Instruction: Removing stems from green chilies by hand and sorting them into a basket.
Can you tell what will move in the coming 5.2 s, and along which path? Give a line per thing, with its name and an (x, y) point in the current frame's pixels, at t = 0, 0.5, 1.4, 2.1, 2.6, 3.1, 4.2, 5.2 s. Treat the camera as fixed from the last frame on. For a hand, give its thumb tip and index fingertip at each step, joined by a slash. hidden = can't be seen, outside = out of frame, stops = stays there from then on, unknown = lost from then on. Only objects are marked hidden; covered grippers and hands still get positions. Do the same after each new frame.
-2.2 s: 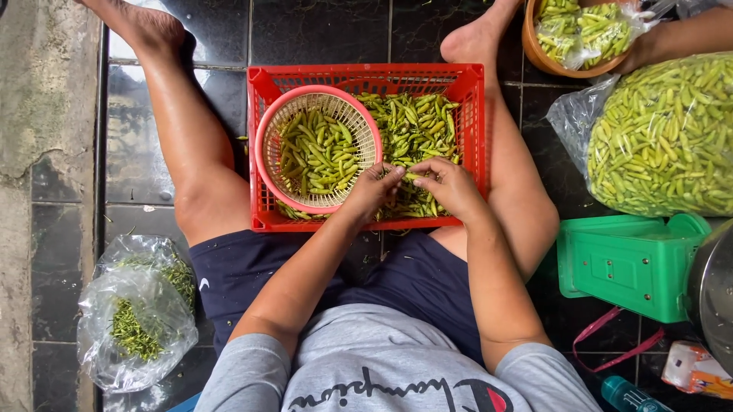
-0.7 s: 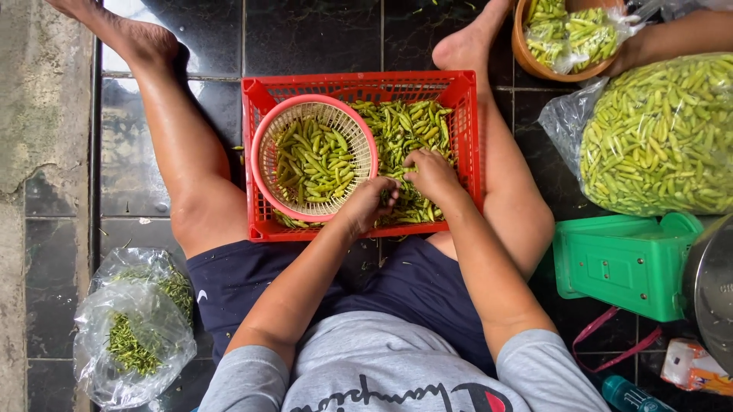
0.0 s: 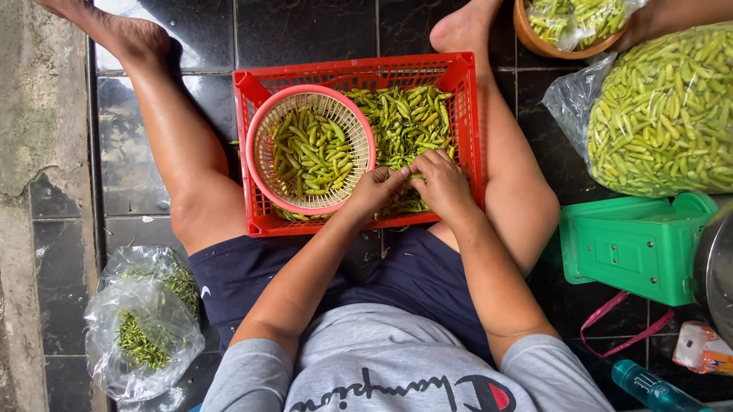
green chili: (413, 175) (435, 167) hidden hidden hidden hidden hidden hidden
left hand: (405, 170)/(399, 183) (405, 171)/(403, 180) (395, 166)/(395, 174) (401, 171)/(397, 172) (400, 168)/(397, 176) (386, 175)/(391, 172) (407, 186)/(410, 190) (395, 166)/(394, 169)
right hand: (413, 180)/(415, 172) (415, 173)/(414, 166) (424, 169)/(420, 164) (418, 174)/(417, 170) (402, 176)/(405, 164) (410, 154)/(409, 155) (394, 153)/(397, 148) (408, 157)/(401, 157)

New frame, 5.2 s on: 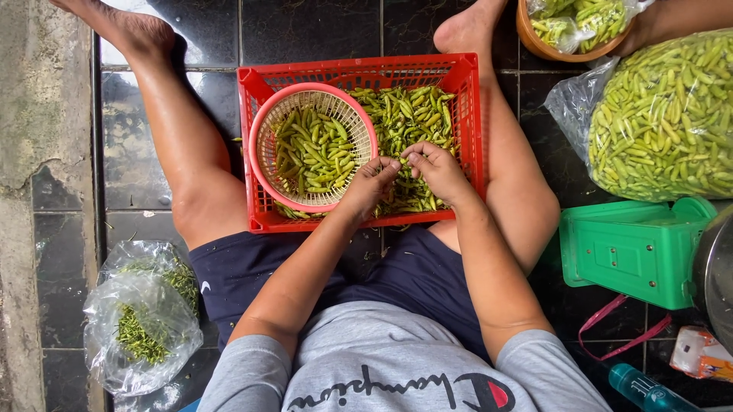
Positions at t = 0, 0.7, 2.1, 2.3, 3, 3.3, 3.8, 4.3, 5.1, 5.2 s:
green chili: (407, 162) (427, 147) hidden hidden hidden hidden hidden hidden hidden hidden
handful of green chilies: hidden hidden hidden hidden (434, 146) (433, 141) (425, 129) (393, 158) hidden hidden
left hand: (398, 163)/(397, 166) (400, 182)/(400, 182) (337, 177)/(338, 175) (337, 176)/(339, 174) (340, 173)/(342, 171) (346, 175)/(347, 174) (350, 176)/(352, 174) (362, 192)/(365, 193) (385, 206)/(375, 206) (380, 207)/(371, 207)
right hand: (411, 154)/(404, 155) (426, 129)/(424, 127) (386, 112)/(402, 63) (438, 180)/(417, 135) (436, 190)/(417, 145) (440, 173)/(424, 140) (412, 143)/(429, 127) (412, 158)/(402, 147) (415, 170)/(413, 154) (418, 171)/(414, 153)

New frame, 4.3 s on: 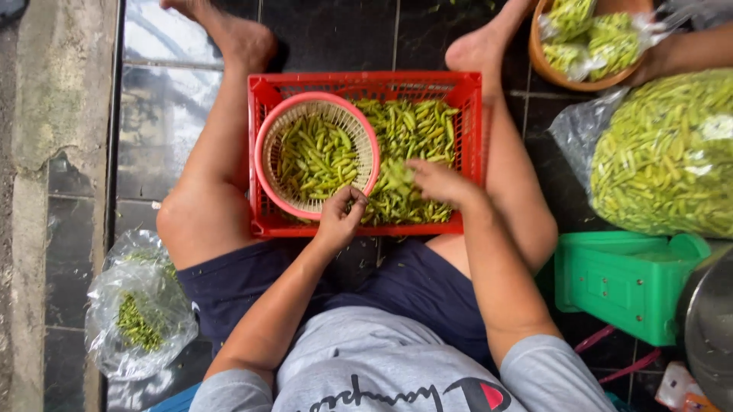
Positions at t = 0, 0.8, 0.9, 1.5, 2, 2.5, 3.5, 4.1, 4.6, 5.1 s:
bunch of chili stems: hidden hidden hidden hidden hidden (373, 195) (363, 188) stops
left hand: (363, 204)/(366, 205) (384, 220)/(373, 219) (379, 220)/(369, 219) (391, 184)/(398, 196) (389, 184)/(393, 197) (377, 172)/(377, 188) (367, 166)/(371, 170) (364, 173)/(366, 169) (388, 176)/(386, 182) (384, 177)/(384, 184)
right hand: (414, 175)/(404, 164) (415, 187)/(414, 172) (418, 188)/(414, 171) (407, 181)/(405, 164) (419, 163)/(418, 155) (407, 181)/(410, 173) (416, 159)/(409, 146) (395, 181)/(395, 174) (395, 186)/(397, 178) (393, 188)/(391, 186)

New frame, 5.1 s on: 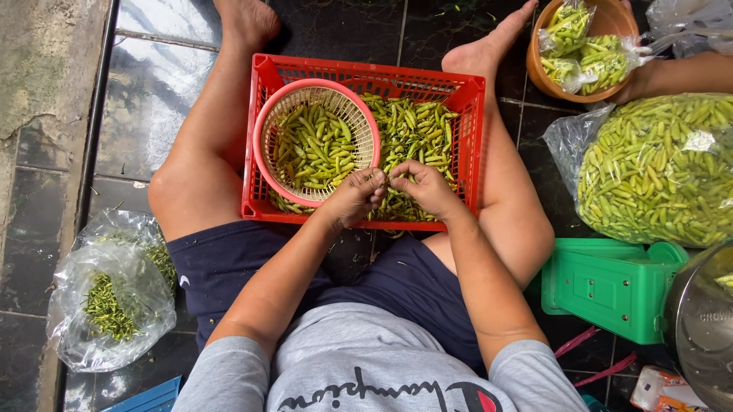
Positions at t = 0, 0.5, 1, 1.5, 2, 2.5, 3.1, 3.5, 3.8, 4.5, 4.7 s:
bunch of chili stems: (361, 183) (363, 185) hidden hidden hidden (341, 182) (336, 175) (341, 176) (348, 180) hidden hidden
green chili: hidden (394, 171) (401, 175) (402, 181) (398, 186) (418, 182) hidden hidden hidden hidden hidden
green chili: hidden hidden hidden hidden hidden hidden hidden hidden (414, 178) (399, 189) (400, 188)
left hand: (384, 170)/(382, 178) (370, 173)/(374, 175) (391, 177)/(386, 184) (396, 180)/(392, 181) (396, 188)/(389, 187) (347, 161)/(345, 164) (337, 159)/(338, 162) (344, 162)/(345, 165) (350, 165)/(354, 165) (393, 191)/(391, 195) (391, 188)/(390, 194)
right hand: (392, 182)/(390, 181) (398, 174)/(394, 169) (408, 180)/(407, 176) (406, 183)/(407, 181) (405, 188)/(406, 187) (413, 160)/(410, 170) (389, 179)/(385, 169) (396, 152)/(396, 130) (412, 186)/(414, 177) (406, 190)/(400, 187) (409, 183)/(405, 179)

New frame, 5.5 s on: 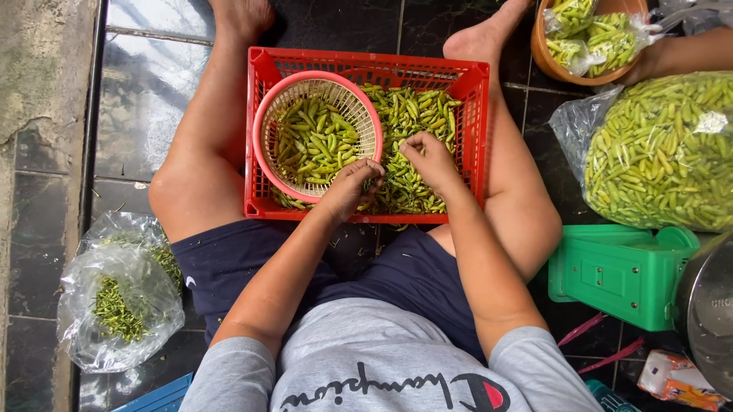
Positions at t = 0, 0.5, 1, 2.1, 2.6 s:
green chili: (403, 143) (395, 167) (382, 171) hidden hidden
left hand: (378, 172)/(382, 173) (387, 174)/(389, 178) (383, 171)/(383, 177) (394, 180)/(391, 186) (393, 185)/(388, 189)
right hand: (404, 146)/(406, 144) (396, 161)/(398, 159) (386, 168)/(386, 169) (410, 195)/(410, 192) (403, 178)/(404, 174)

